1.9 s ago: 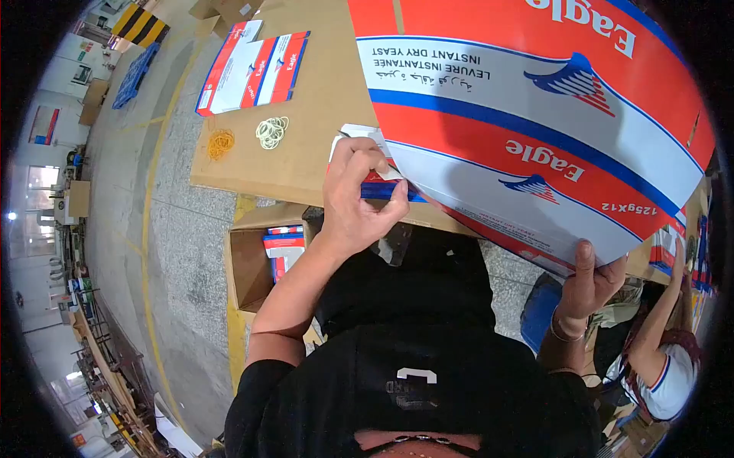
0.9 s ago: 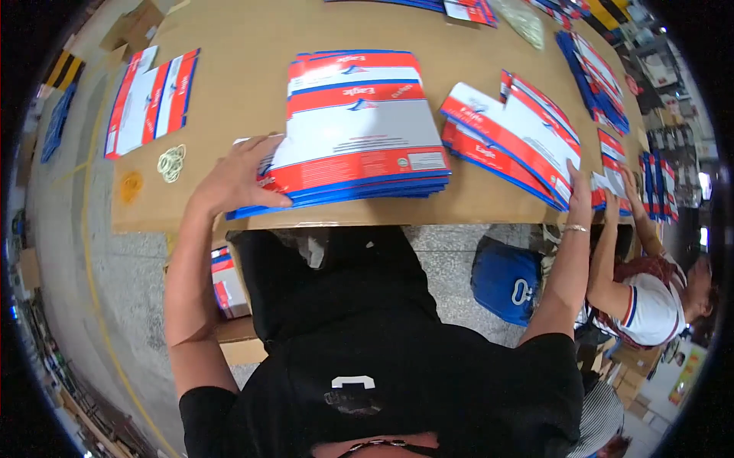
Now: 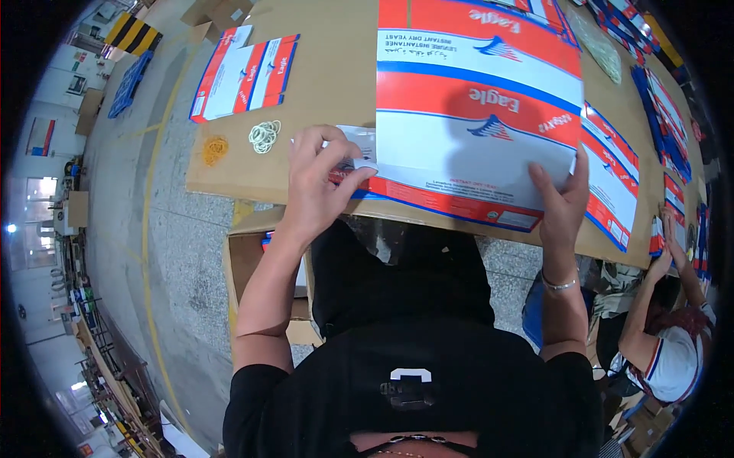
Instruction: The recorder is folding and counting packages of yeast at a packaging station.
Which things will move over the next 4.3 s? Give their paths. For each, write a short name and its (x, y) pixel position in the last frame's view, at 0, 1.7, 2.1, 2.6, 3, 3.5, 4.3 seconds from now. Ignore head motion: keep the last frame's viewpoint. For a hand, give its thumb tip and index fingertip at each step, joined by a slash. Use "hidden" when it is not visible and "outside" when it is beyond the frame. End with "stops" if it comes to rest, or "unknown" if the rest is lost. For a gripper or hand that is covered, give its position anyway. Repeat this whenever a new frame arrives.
flat Eagle yeast carton: (476, 114) (463, 111) (456, 104) (422, 70) (426, 25) (391, 38) (391, 38)
flat Eagle yeast carton: hidden hidden hidden (416, 180) (416, 180) (451, 132) (493, 112)
left hand: (367, 175)/(355, 157) (359, 180)/(349, 152) (356, 167)/(353, 155) (338, 134)/(334, 120) (386, 189)/(371, 125) (382, 171)/(369, 133) (373, 154)/(364, 151)
right hand: (532, 166)/(558, 137) (535, 166)/(534, 147) (547, 160)/(543, 140) (514, 98)/(506, 89) (487, 38)/(497, 37) (515, 154)/(528, 133) (566, 178)/(577, 163)

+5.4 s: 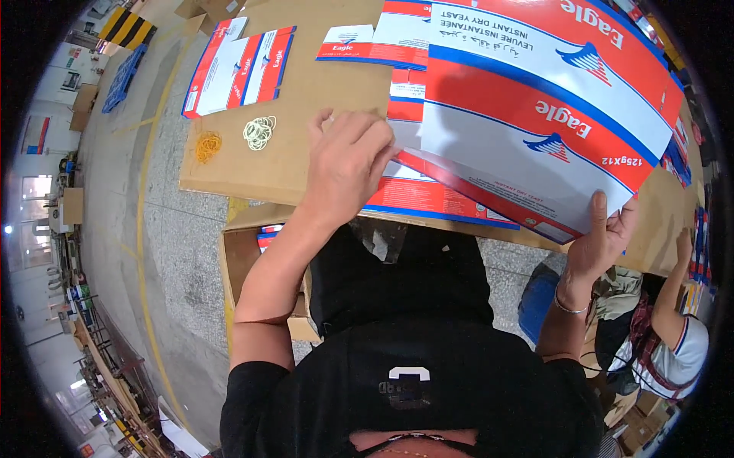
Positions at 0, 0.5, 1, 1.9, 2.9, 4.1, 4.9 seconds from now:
flat Eagle yeast carton: (539, 124) (524, 121) (513, 118) (512, 119) (470, 11) (364, 34) (364, 34)
flat Eagle yeast carton: (424, 195) (424, 195) (424, 195) (424, 195) (424, 195) (494, 135) (512, 140)
left hand: (388, 148)/(386, 143) (380, 160)/(393, 157) (385, 144)/(398, 140) (394, 147)/(395, 138) (382, 200)/(374, 129) (371, 169)/(366, 148) (380, 169)/(364, 160)
right hand: (601, 193)/(614, 185) (591, 184)/(600, 175) (576, 160)/(580, 150) (574, 156)/(578, 147) (525, 26)/(526, 29) (549, 193)/(549, 172) (560, 211)/(564, 191)

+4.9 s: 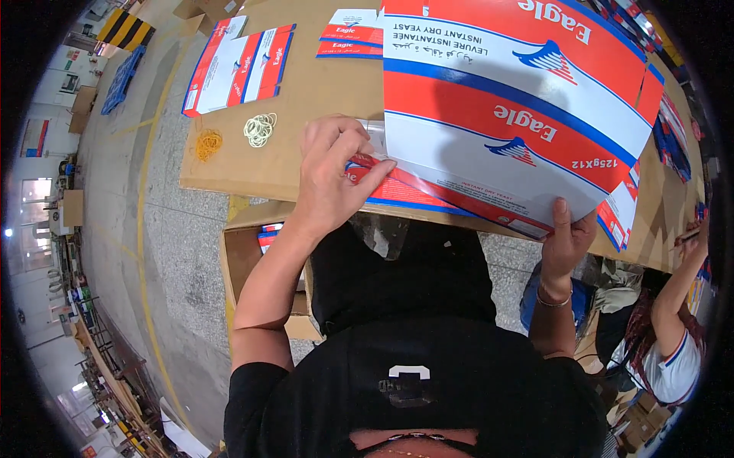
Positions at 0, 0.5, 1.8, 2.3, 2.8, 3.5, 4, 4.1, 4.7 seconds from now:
flat Eagle yeast carton: (510, 126) (509, 123) (510, 110) (500, 119) (507, 110) (501, 100) (425, 10) stops
flat Eagle yeast carton: (407, 195) (407, 195) (407, 195) (407, 195) (407, 195) (407, 195) (407, 195) (407, 195) (440, 137)
left hand: (381, 163)/(365, 153) (378, 167)/(367, 155) (381, 146)/(370, 131) (368, 156)/(362, 150) (381, 159)/(373, 144) (377, 140)/(373, 114) (378, 190)/(368, 134) (378, 190)/(369, 133) (384, 185)/(376, 127)
right hand: (561, 202)/(564, 183) (561, 194)/(563, 177) (562, 196)/(567, 176) (554, 198)/(560, 182) (559, 183)/(562, 169) (562, 155)/(560, 139) (504, 79)/(521, 60) (497, 104)/(514, 78) (494, 187)/(512, 160)

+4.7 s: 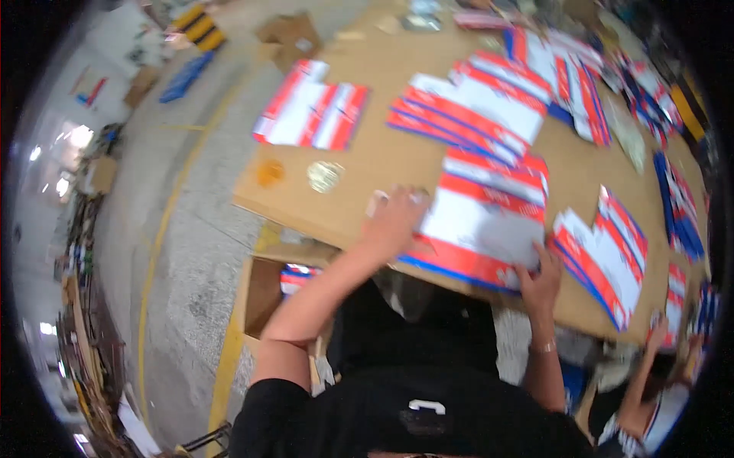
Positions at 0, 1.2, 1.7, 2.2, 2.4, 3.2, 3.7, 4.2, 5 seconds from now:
flat Eagle yeast carton: (487, 218) (485, 219) (500, 197) (526, 199) (527, 200) (528, 184) (530, 116) (512, 122) (512, 122)
left hand: (426, 251)/(430, 199) (440, 256)/(456, 187) (439, 246)/(436, 191) (430, 240)/(418, 216) (428, 237)/(414, 220) (429, 224)/(426, 214) (425, 227)/(426, 186) (427, 255)/(443, 196) (427, 256)/(443, 186)
right hand: (517, 267)/(536, 245) (569, 230)/(575, 222) (576, 289)/(595, 259) (588, 269)/(597, 249) (591, 285)/(608, 255) (584, 256)/(596, 241) (575, 150)/(582, 148) (533, 252)/(545, 232) (529, 253)/(545, 234)

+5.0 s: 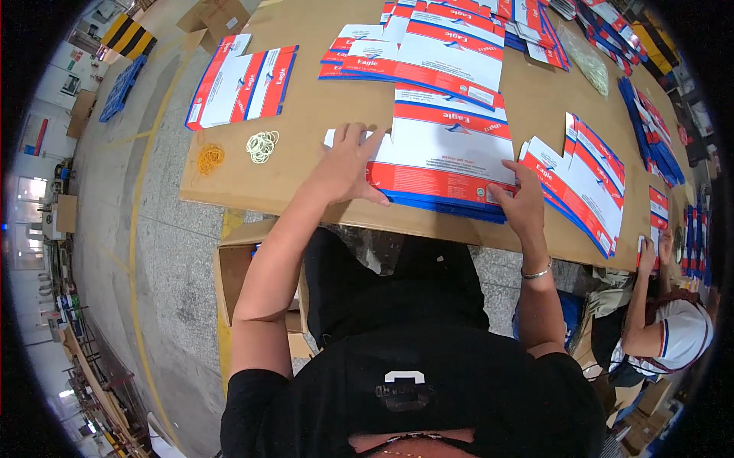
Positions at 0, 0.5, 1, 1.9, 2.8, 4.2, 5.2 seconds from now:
flat Eagle yeast carton: (452, 140) (478, 134) (480, 127) (490, 126) (479, 127) (451, 55) (451, 55)
flat Eagle yeast carton: hidden (444, 238) (444, 238) (444, 238) (444, 238) (450, 212) (590, 187)
left hand: (382, 208)/(385, 131) (379, 209)/(383, 139) (375, 174)/(373, 147) (382, 170)/(367, 152) (368, 175)/(361, 165) (362, 257)/(358, 254) (447, 223)/(473, 181)
right hand: (493, 187)/(508, 165) (536, 191)/(534, 169) (546, 187)/(547, 159) (563, 207)/(569, 179) (544, 196)/(550, 166) (533, 221)/(530, 203) (619, 200)/(625, 208)

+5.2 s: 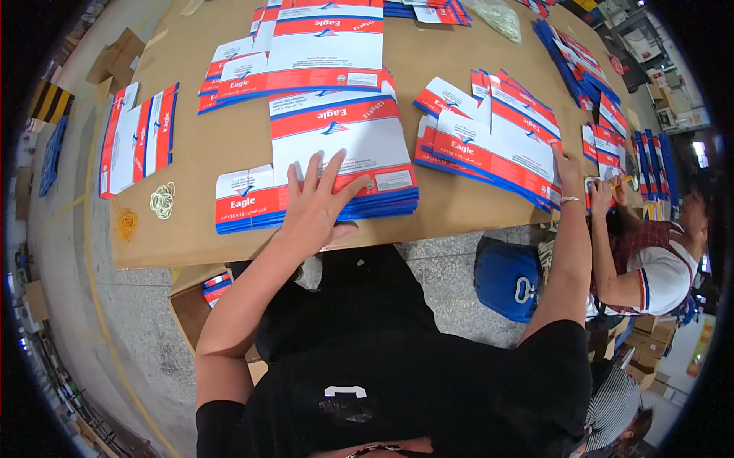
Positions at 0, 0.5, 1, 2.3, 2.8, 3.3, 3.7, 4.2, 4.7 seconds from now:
flat Eagle yeast carton: (327, 40) (327, 40) (302, 31) outside outside stops
flat Eagle yeast carton: (516, 140) (510, 121) stops
left hand: (353, 229)/(366, 180) (296, 138)/(275, 98) (225, 95)/(209, 92) (206, 102)/(202, 101) (218, 98)/(216, 98) (260, 199)/(253, 195) (266, 175)/(265, 175) (278, 167)/(273, 165) (246, 208)/(240, 198)
right hand: (552, 146)/(560, 152) (398, 82)/(416, 73) (336, 51)/(357, 41) outside (340, 102)/(337, 87) (277, 182)/(266, 162) (267, 162)/(276, 153) (273, 158)/(277, 151) (256, 181)/(264, 177)

